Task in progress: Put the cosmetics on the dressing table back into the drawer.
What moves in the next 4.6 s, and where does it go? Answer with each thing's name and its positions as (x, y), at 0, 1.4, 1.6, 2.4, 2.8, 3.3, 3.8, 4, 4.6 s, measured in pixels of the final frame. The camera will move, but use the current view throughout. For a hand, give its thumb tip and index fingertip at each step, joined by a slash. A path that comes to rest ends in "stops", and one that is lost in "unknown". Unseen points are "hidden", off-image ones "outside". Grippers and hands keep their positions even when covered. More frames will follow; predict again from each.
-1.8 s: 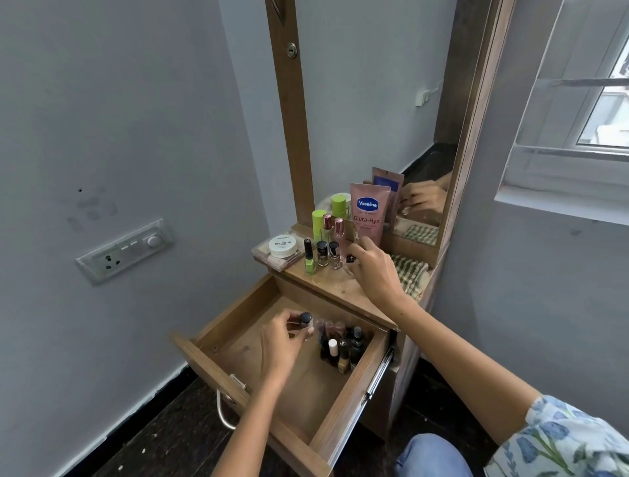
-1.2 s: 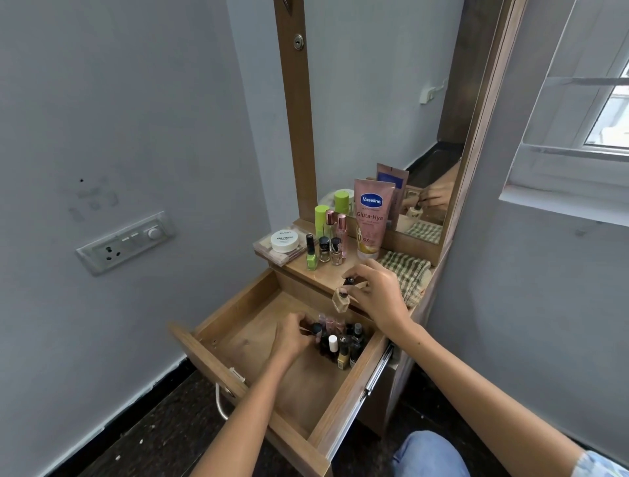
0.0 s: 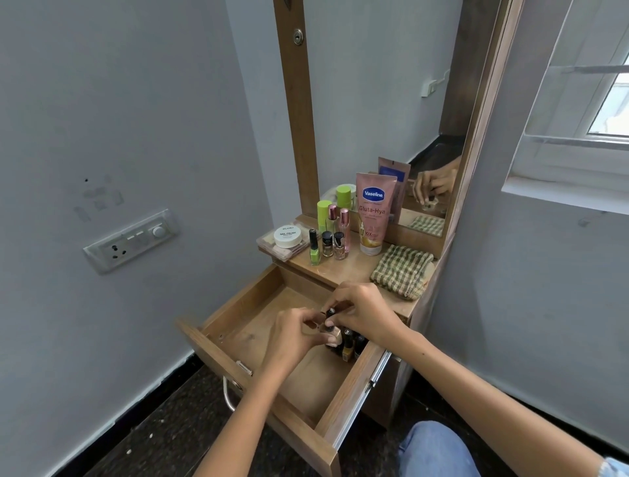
beige nail polish bottle: (332, 329) (347, 362) stops
pinkish glitter nail polish with dark cap: (340, 246) (341, 242) (346, 251) (312, 283) (311, 313) (299, 330) (306, 339) (309, 344) (320, 352)
small glitter nail polish with black cap: (327, 245) (327, 245) (327, 245) (327, 247) (336, 264) (327, 334) (331, 355) (330, 362) (330, 362)
left hand: (337, 339)/(331, 323) (337, 290)/(331, 286) (335, 286)/(324, 267) (323, 288)/(312, 279) (325, 320)/(315, 309) (313, 338)/(307, 326) (316, 348)/(312, 336) (318, 354)/(316, 341) (316, 360)/(327, 346)
right hand: (327, 324)/(325, 312) (343, 253)/(338, 234) (345, 254)/(345, 241) (342, 262)/(325, 234) (340, 267)/(336, 259) (327, 335)/(323, 325) (329, 353)/(323, 343) (333, 349)/(328, 335) (353, 333)/(347, 326)

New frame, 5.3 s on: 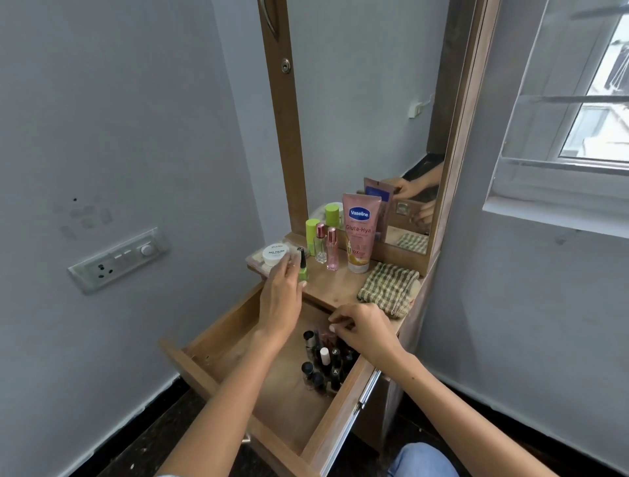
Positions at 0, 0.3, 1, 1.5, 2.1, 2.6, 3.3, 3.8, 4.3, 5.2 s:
green nail polish bottle: (303, 268) (305, 262) (303, 338) (292, 354) (293, 368) stops
pink perfume bottle: (332, 251) (332, 251) (332, 251) (332, 251) (332, 251) (332, 251) (337, 252) (303, 276) (291, 282) (272, 342)
clear perfume bottle with pink cap: (320, 244) (320, 244) (320, 244) (320, 244) (320, 244) (320, 244) (320, 244) (320, 244) (323, 239) (303, 329)
left hand: (302, 280)/(298, 249) (308, 268)/(305, 248) (292, 321)/(289, 308) (269, 343)/(268, 318) (275, 348)/(274, 324) (317, 277)/(312, 252) (338, 252)/(335, 230) (304, 275)/(297, 254) (294, 285)/(288, 261) (275, 340)/(266, 321)
right hand: (334, 325)/(329, 318) (336, 310)/(332, 303) (298, 334)/(300, 321) (289, 352)/(290, 337) (291, 358)/(302, 345) (343, 294)/(342, 289) (369, 283)/(363, 278) (334, 274)/(332, 252) (327, 251)/(325, 218) (302, 338)/(304, 306)

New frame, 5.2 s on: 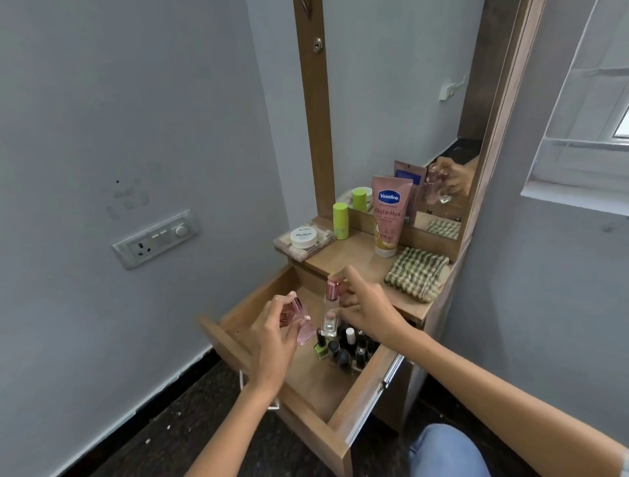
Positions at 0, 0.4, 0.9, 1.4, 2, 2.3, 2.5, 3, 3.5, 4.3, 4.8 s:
pink perfume bottle: (301, 320) (306, 335) (306, 338) (318, 356) (324, 366) stops
clear perfume bottle with pink cap: (331, 309) (330, 366) (337, 378) stops
lime green cosmetic stick: (341, 220) (341, 220) (341, 220) (341, 220) (341, 220) (341, 220) (341, 220) (341, 220) (341, 220) (355, 252) (323, 307)
left hand: (303, 318)/(295, 300) (307, 332)/(300, 312) (309, 337)/(302, 315) (319, 358)/(306, 317) (326, 365)/(324, 360) (326, 373)/(323, 356) (321, 384)/(328, 352) (320, 379)/(329, 350) (346, 236)/(333, 211) (360, 247)/(349, 235) (296, 302)/(293, 294)
right hand: (330, 318)/(333, 287) (329, 368)/(333, 342) (338, 371)/(335, 348) (347, 370)/(350, 344) (370, 345)/(365, 336) (370, 346)/(365, 338) (371, 348)/(367, 339) (370, 345)/(365, 335) (369, 278)/(369, 265) (372, 279)/(378, 256) (313, 312)/(324, 289)

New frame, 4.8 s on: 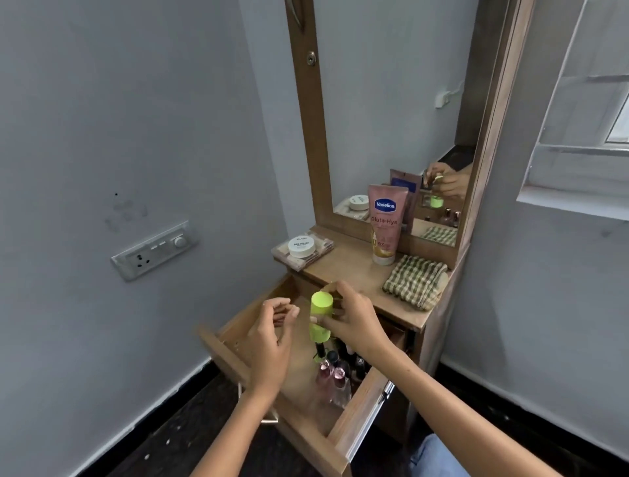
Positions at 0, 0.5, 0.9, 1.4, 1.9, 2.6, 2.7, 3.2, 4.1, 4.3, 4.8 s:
lime green cosmetic stick: (320, 317) (307, 362) (309, 371) stops
pink Vaseline lotion tube: (385, 223) (385, 223) (385, 223) (385, 223) (385, 223) (377, 226) (375, 230) (308, 272) (301, 348) stops
left hand: (293, 313)/(290, 304) (281, 331)/(286, 321) (285, 333)/(288, 321) (290, 334)/(292, 323) (304, 309)/(302, 297) (378, 251)/(369, 227) (379, 250)/(366, 224) (318, 298)/(303, 268) (296, 346)/(293, 339) (299, 347)/(295, 342) (298, 278)/(292, 259)
right hand: (310, 322)/(321, 299) (306, 364)/(301, 345) (301, 374)/(305, 347) (319, 349)/(323, 339) (355, 297)/(355, 285) (382, 243)/(389, 232) (379, 244)/(383, 239) (319, 284)/(319, 283) (341, 306)/(338, 303) (335, 306)/(333, 303) (327, 289)/(322, 284)

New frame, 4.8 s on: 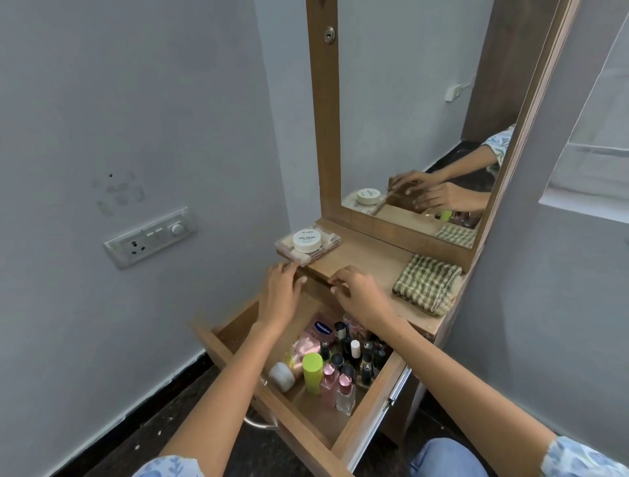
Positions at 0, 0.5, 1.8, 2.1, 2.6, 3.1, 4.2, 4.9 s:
round white cream jar: (307, 240) (311, 238) (265, 336) (262, 337) (260, 352) stops
eyeshadow palette: (308, 249) (308, 249) (304, 244) (304, 244) (302, 245) (303, 246) (296, 242) (269, 300)
left hand: (304, 273)/(298, 253) (318, 248)/(310, 236) (266, 349)/(271, 322) (262, 353)/(267, 324) (287, 330)/(284, 327) (295, 357)/(304, 338) (285, 334)/(283, 309) (267, 327)/(252, 297)
right hand: (335, 287)/(330, 281) (342, 279)/(337, 274) (310, 259)/(307, 255) (310, 263)/(311, 255) (311, 261)/(312, 255) (311, 262)/(312, 256) (308, 251)/(306, 243) (304, 305)/(295, 302)

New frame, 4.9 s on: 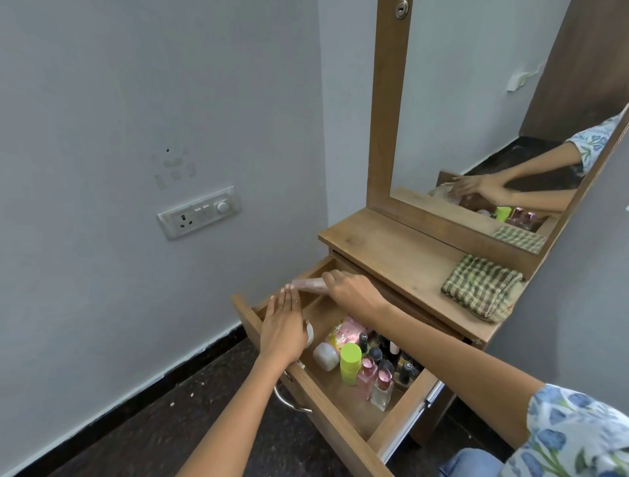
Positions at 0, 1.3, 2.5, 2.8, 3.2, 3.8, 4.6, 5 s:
pink Vaseline lotion tube: (344, 336) (344, 336) (344, 336) (344, 336) (356, 330) stops
eyeshadow palette: (311, 285) (336, 297) stops
left hand: (306, 312)/(293, 281) (331, 317)/(328, 303) (331, 319)/(339, 311) (335, 354)/(341, 329) (331, 347)/(339, 327) (359, 339)/(361, 315) (319, 346)/(323, 321) (242, 402)/(251, 358)
right hand: (343, 295)/(335, 291) (375, 301)/(364, 299) (382, 301)/(377, 296) (393, 321)/(384, 308) (396, 329)/(388, 317) (402, 367)/(399, 361) (374, 349)/(372, 352) (232, 456)/(258, 393)

